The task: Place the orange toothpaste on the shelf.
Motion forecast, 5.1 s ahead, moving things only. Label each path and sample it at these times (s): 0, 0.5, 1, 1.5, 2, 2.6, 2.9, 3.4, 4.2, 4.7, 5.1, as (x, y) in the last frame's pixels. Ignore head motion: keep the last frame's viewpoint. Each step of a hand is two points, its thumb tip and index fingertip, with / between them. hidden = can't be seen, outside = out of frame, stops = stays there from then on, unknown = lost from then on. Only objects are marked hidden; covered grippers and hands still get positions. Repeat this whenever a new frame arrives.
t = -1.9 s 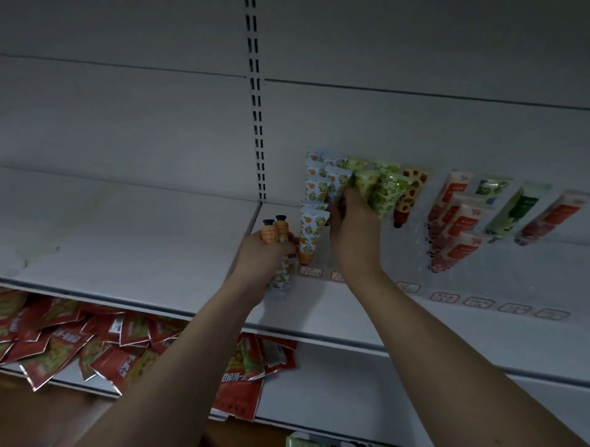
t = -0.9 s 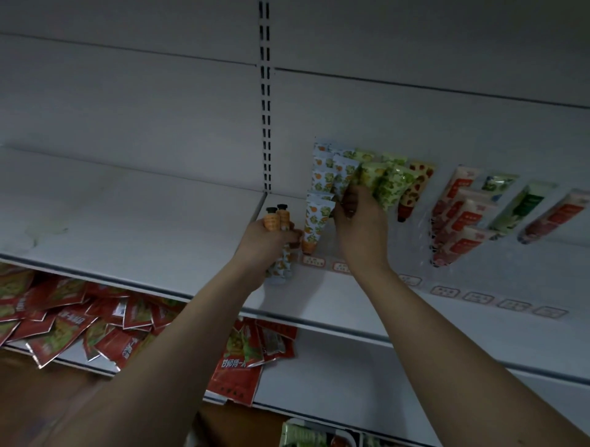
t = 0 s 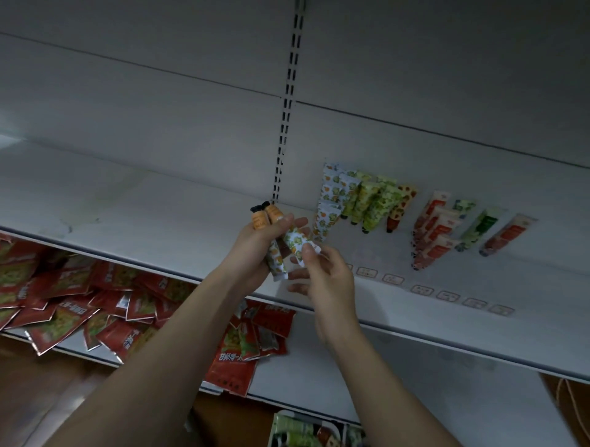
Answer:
light blue and orange patterned tube: (292, 234) (322, 240) (381, 228) (384, 209) (359, 203) (351, 207) (347, 204) (347, 203) (346, 203) (352, 199) (352, 199)
light blue and orange patterned tube: (270, 244) (291, 247) (272, 243) (286, 248) (287, 248) (287, 250) (288, 250) (289, 250) (293, 252) (283, 237) (316, 261)
left hand: (292, 217)/(304, 223) (318, 225)/(325, 230) (298, 230)/(297, 219) (312, 244)/(310, 233) (311, 248)/(314, 235) (311, 248)/(312, 237) (312, 247)/(315, 236) (314, 248)/(315, 236) (313, 248)/(318, 235) (303, 231)/(301, 225) (312, 227)/(323, 240)
right hand: (305, 244)/(302, 242) (311, 248)/(312, 237) (379, 234)/(370, 233) (375, 209)/(379, 209) (351, 211)/(355, 204) (341, 215)/(343, 210) (339, 213)/(340, 209) (336, 215)/(339, 212) (337, 221)/(338, 214) (358, 218)/(373, 201) (333, 283)/(326, 284)

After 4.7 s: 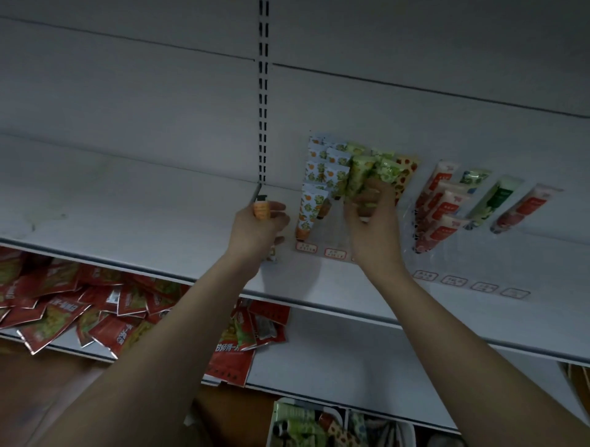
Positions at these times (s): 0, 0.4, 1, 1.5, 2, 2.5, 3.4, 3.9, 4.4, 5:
light blue and orange patterned tube: (265, 226) (299, 256) (348, 238) (360, 215) (337, 190) (331, 200) (325, 194) (329, 196) (321, 206) (323, 205)
left hand: (287, 218)/(285, 210) (292, 215)/(304, 229) (326, 255)/(312, 249) (314, 248)/(293, 218) (313, 243)/(296, 230) (313, 245)/(297, 229) (314, 244)/(299, 229) (289, 187)/(299, 188) (296, 185)/(305, 186) (297, 186)/(307, 187)
right hand: (348, 200)/(365, 179) (320, 277)/(313, 278) (358, 238)/(352, 238) (354, 217)/(362, 217) (331, 192)/(345, 190) (326, 207)/(336, 203) (325, 202)/(324, 194) (329, 204)/(329, 200) (324, 212)/(324, 201) (327, 211)/(325, 202)

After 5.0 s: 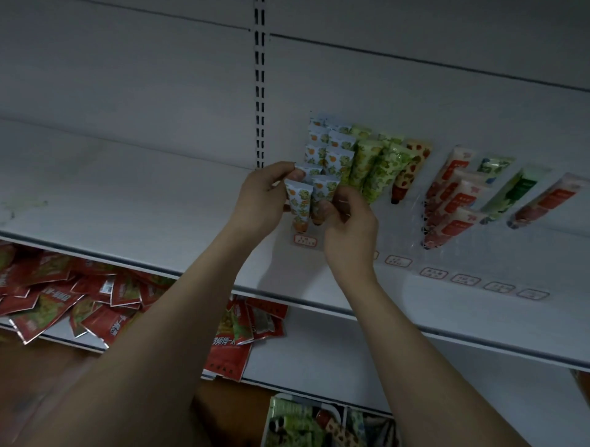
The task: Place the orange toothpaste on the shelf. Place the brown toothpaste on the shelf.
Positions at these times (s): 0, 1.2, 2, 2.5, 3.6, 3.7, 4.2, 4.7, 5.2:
cream tube with brown spots: hidden hidden hidden outside outside outside outside outside (402, 445)
cream tube with brown spots: (336, 429) (336, 429) (336, 429) (336, 429) (336, 429) (336, 429) (336, 429) (346, 443) (349, 406)
left hand: (295, 173)/(306, 174) (301, 208)/(294, 192) (302, 209)/(303, 196) (283, 226)/(279, 224) outside outside outside (330, 435)/(338, 418) (360, 410)/(343, 397)
right hand: (327, 201)/(326, 191) (317, 217)/(312, 214) (307, 218)/(306, 221) (320, 241)/(322, 252) outside outside outside outside (394, 402)/(377, 433)

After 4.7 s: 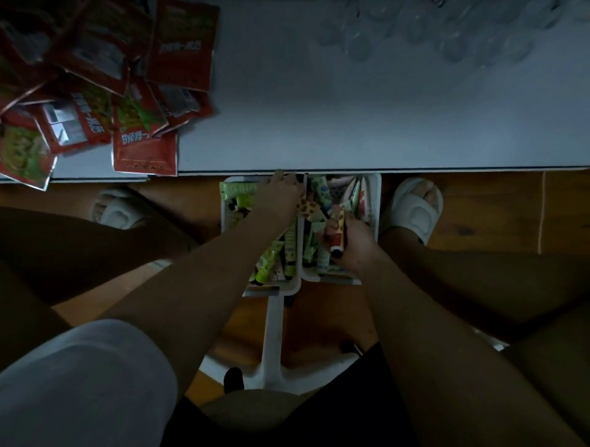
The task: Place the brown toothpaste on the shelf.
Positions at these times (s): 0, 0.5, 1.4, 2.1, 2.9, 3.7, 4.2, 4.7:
cream tube with brown spots: (337, 231) (345, 189) hidden hidden hidden hidden hidden hidden
cream tube with brown spots: (307, 205) (291, 167) hidden hidden hidden hidden hidden hidden
left hand: (289, 202)/(298, 186) (302, 167)/(285, 160) unknown
right hand: (344, 210)/(328, 211) (342, 147)/(317, 184) unknown

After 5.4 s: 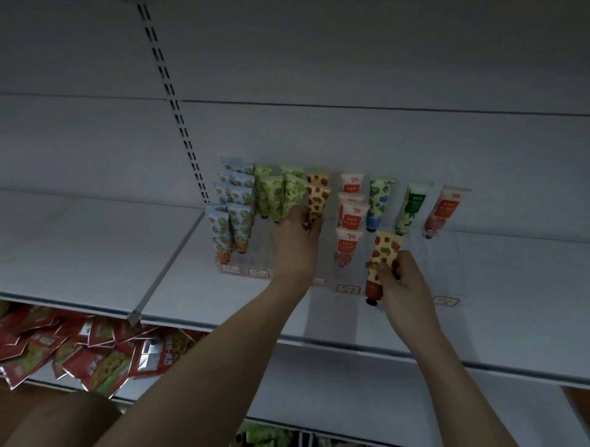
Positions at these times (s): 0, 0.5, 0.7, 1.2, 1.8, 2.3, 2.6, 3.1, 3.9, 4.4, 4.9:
cream tube with brown spots: (316, 205) (316, 205) (316, 204) (320, 203) (307, 203) (315, 198) (315, 197) (314, 190) (317, 198) stops
left hand: (318, 216)/(311, 215) (310, 219)/(310, 215) (305, 222)/(312, 219) (312, 220)/(311, 216) (313, 216)/(310, 219) (313, 216)/(308, 215) (314, 217)/(310, 213) (319, 203)/(312, 198) (322, 212)/(319, 213) (316, 211)/(307, 197) (319, 218)/(316, 207)

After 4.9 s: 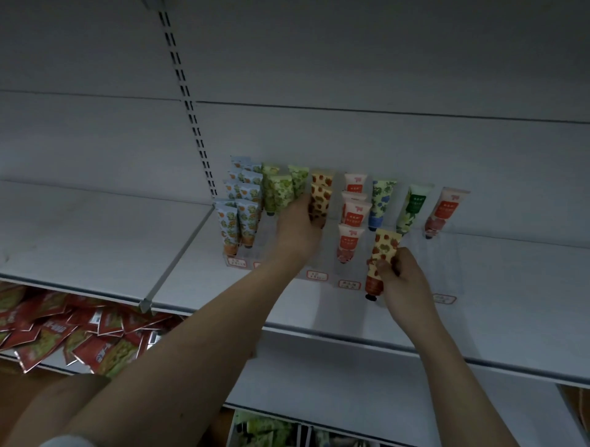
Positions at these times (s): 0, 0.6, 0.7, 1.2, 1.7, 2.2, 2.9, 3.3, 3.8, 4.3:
cream tube with brown spots: (382, 263) (382, 263) (382, 263) (381, 263) (381, 263) (381, 263) (397, 253) (392, 197) (312, 208) (312, 213)
left hand: (323, 216)/(321, 205) (325, 208)/(315, 205) (323, 208)/(317, 204) (321, 213)/(317, 210) (329, 220)/(323, 221) (322, 208)/(316, 216) (315, 238)/(314, 215) (304, 276)/(308, 273) (300, 264)/(306, 262) (291, 246)/(291, 249)
right hand: (382, 256)/(380, 262) (383, 256)/(381, 263) (382, 257)/(380, 263) (382, 257)/(383, 266) (383, 258)/(382, 266) (384, 258)/(382, 265) (394, 254)/(393, 246) (374, 204)/(383, 192) (321, 208)/(315, 203) (324, 200)/(313, 200)

